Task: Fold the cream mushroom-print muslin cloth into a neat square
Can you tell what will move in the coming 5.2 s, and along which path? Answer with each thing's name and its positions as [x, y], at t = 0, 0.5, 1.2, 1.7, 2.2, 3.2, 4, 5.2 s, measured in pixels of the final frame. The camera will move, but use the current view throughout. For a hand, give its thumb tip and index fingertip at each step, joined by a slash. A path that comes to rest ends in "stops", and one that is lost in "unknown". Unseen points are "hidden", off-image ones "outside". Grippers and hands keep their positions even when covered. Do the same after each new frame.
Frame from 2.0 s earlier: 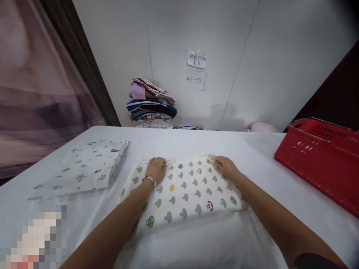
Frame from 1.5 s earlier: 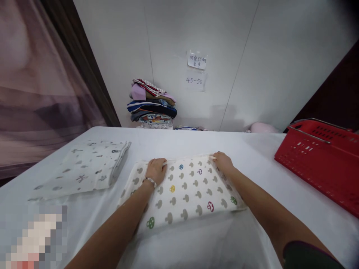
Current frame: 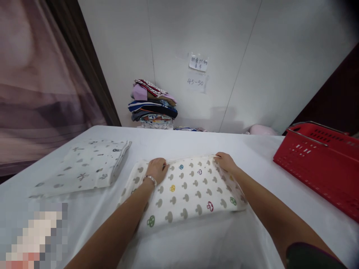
left hand: [167, 165]/[166, 167] [167, 164]/[165, 164] [170, 161]/[169, 161] [171, 159]/[169, 163] [171, 159]/[169, 163] [179, 164]/[179, 164] [177, 160]/[176, 161] [141, 162]/[142, 163]
right hand: [216, 158]/[215, 158] [214, 157]/[214, 157] [214, 154]/[214, 156] [211, 156]/[214, 160] [192, 166]/[192, 159] [195, 161]/[194, 161] [192, 157]/[192, 158] [183, 171]/[183, 162]

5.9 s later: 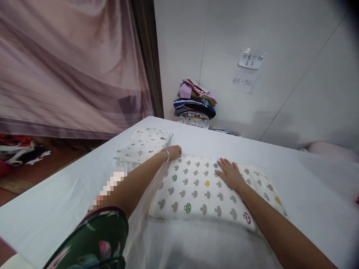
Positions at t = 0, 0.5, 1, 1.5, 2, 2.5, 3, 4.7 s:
cream mushroom-print muslin cloth: [213, 188] [212, 189] [212, 187] [211, 187] [214, 188] [215, 186] [218, 188] [238, 218]
left hand: [180, 155]/[180, 155] [179, 150]/[180, 149] [198, 167]/[197, 157] unknown
right hand: [217, 171]/[217, 162] [217, 170]/[217, 162] [218, 168]/[218, 160] [264, 174]/[262, 175] [263, 170]/[265, 172] [257, 178]/[259, 166] [255, 202]/[253, 187] unknown

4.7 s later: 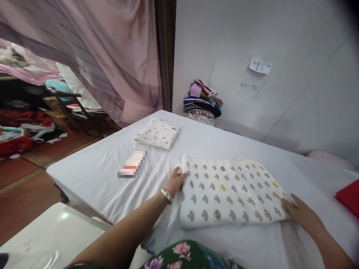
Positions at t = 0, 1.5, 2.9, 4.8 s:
cream mushroom-print muslin cloth: [231, 191] [216, 184] [215, 187] [233, 178]
left hand: [189, 173]/[181, 168] [187, 146]/[184, 145] [185, 150]/[182, 150] [200, 164]/[188, 157]

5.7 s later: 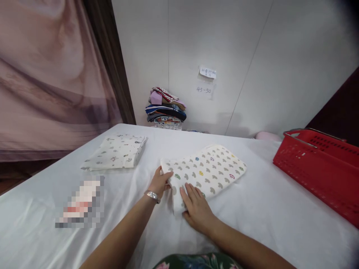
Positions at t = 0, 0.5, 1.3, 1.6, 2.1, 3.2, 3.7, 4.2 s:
cream mushroom-print muslin cloth: [205, 175] [205, 181] [219, 175] [221, 175] [218, 171] [215, 176] [187, 171] [180, 168]
right hand: [189, 212]/[181, 189] [197, 210]/[192, 188] [240, 180]/[233, 177] [236, 180]/[234, 174] [243, 193]/[239, 196] [237, 176]/[239, 170] [211, 203]/[207, 189] [213, 178]/[211, 177]

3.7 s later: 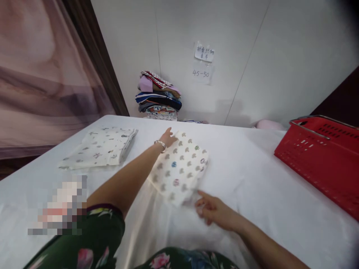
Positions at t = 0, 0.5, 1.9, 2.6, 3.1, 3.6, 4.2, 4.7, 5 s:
cream mushroom-print muslin cloth: [179, 167] [170, 166] stops
left hand: [179, 140]/[173, 131] [175, 186]/[176, 172] [189, 167]/[189, 166] [193, 164]/[188, 166] [192, 163]/[188, 167] [192, 164]/[188, 168] [193, 165]/[190, 170] stops
right hand: [203, 204]/[200, 187] [208, 175]/[205, 173] [203, 167]/[202, 168] [203, 169]/[201, 172] [199, 169]/[200, 171] [203, 167]/[203, 170] [204, 165]/[205, 167] [205, 167]/[206, 166] [202, 170]/[203, 170]

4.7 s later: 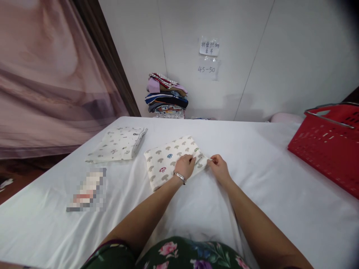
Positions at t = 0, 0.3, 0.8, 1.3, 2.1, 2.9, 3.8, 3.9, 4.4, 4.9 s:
left hand: [195, 158]/[194, 163] [196, 160]/[195, 163] [197, 165]/[197, 163] [198, 170]/[198, 163] [159, 195]/[154, 194] [164, 186]/[159, 187] [165, 189]/[159, 192] [165, 189]/[160, 193] [161, 199]/[162, 196] [163, 198]/[164, 194]
right hand: [209, 161]/[210, 160] [205, 164]/[207, 164] [210, 160]/[212, 162] [210, 160]/[210, 161] [209, 163]/[210, 163] [205, 155]/[208, 159] [207, 160]/[210, 164] [208, 160]/[211, 163] [207, 165]/[208, 164] [179, 190]/[171, 185]

